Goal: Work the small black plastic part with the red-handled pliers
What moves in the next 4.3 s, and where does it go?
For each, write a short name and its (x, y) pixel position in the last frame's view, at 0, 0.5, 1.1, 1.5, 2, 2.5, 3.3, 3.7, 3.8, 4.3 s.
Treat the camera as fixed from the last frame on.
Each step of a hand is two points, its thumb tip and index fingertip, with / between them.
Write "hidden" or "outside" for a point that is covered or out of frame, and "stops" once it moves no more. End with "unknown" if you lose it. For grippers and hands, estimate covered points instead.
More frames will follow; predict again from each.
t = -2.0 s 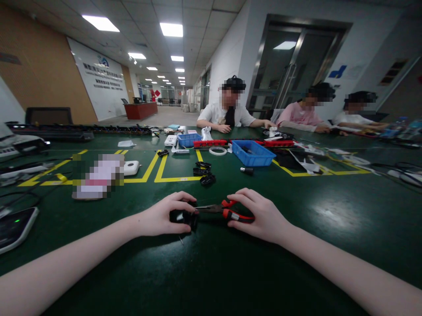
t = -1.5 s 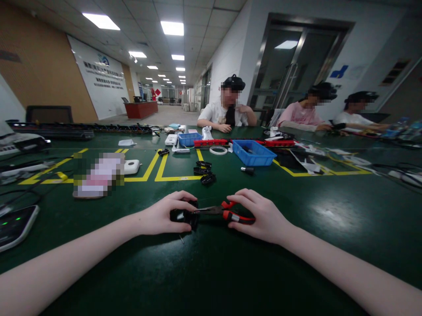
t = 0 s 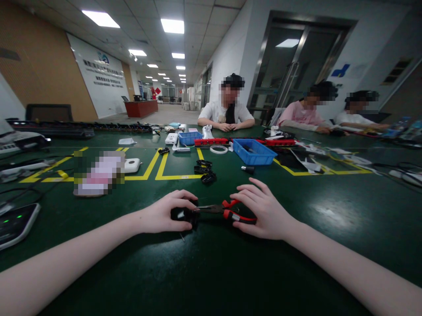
red-handled needle-nose pliers: (226, 210) (225, 212) (225, 214) (224, 216) (225, 219) (225, 216) (225, 221) (225, 217) (225, 217) (224, 221)
left hand: (189, 226)/(198, 214) (190, 228)/(200, 214) (193, 231)/(204, 208) (195, 235)/(202, 215) (194, 237)/(199, 219) (192, 234)/(201, 212) (192, 239)/(200, 212) (191, 235)/(200, 211) (191, 236)/(200, 211) (193, 240)/(202, 214)
right hand: (235, 222)/(229, 199) (232, 227)/(230, 203) (233, 227)/(231, 205) (232, 229)/(231, 207) (233, 231)/(230, 207) stops

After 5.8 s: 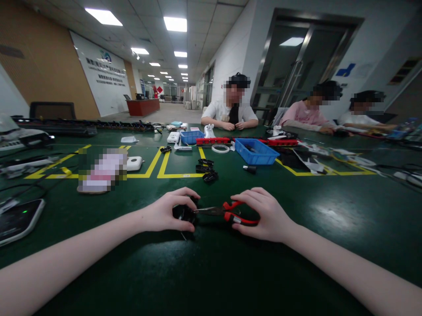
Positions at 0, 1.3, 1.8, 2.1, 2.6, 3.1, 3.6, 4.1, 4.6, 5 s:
left hand: (193, 228)/(197, 215) (194, 231)/(202, 209) (193, 229)/(205, 201) (192, 227)/(206, 195) (193, 219)/(205, 196) (191, 219)/(207, 206) (193, 224)/(208, 209) (195, 228)/(206, 211) stops

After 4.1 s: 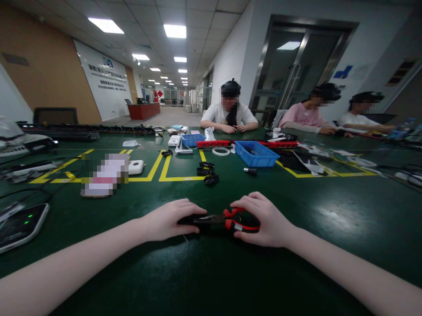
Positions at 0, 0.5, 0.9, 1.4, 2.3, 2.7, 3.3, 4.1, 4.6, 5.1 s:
left hand: (197, 230)/(208, 214) (198, 230)/(208, 218) (198, 230)/(207, 217) (195, 228)/(204, 218) (198, 221)/(196, 220) (206, 221)/(205, 222) stops
right hand: (236, 233)/(231, 208) (236, 233)/(230, 202) (237, 227)/(231, 199) (238, 225)/(233, 200) (238, 224)/(234, 198) (240, 224)/(235, 197) (239, 228)/(236, 204) (241, 231)/(237, 211) stops

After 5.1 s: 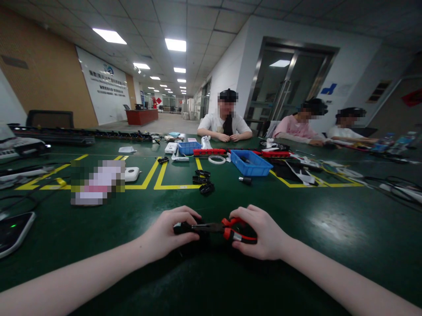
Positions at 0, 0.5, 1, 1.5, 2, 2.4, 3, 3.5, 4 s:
red-handled needle-nose pliers: (226, 228) (224, 228) (227, 225) (225, 226) (227, 224) (227, 224) (228, 221) (224, 222) (226, 218)
small black plastic part: (187, 228) (186, 227) (186, 225) (186, 226) (186, 224) (186, 224) (192, 216) (186, 220) (185, 222)
left hand: (197, 234)/(196, 232) (197, 234)/(196, 232) (197, 231)/(198, 230) (197, 230)/(197, 229) (198, 227)/(197, 227) (197, 230)/(201, 228) (195, 225)/(200, 204) (194, 228)/(196, 216) (191, 224)/(198, 220)
right hand: (234, 243)/(230, 221) (232, 244)/(229, 222) (236, 240)/(232, 218) (233, 241)/(231, 220) (234, 239)/(231, 217) (235, 238)/(233, 218) (235, 235)/(232, 214) (233, 236)/(231, 215) (234, 229)/(233, 209)

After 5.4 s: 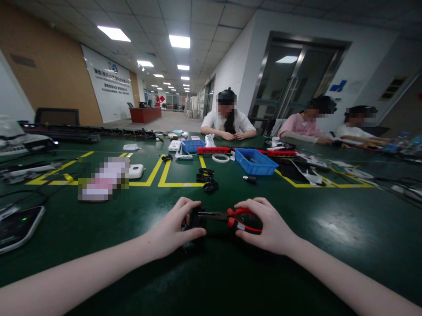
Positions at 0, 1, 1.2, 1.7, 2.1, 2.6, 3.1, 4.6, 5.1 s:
left hand: (204, 228)/(204, 203) (205, 239)/(204, 210) (205, 239)/(203, 211) (206, 235)/(206, 210) (205, 234)/(207, 210) (205, 236)/(208, 210) (203, 235)/(208, 216) (205, 231)/(209, 219) (206, 234)/(209, 220)

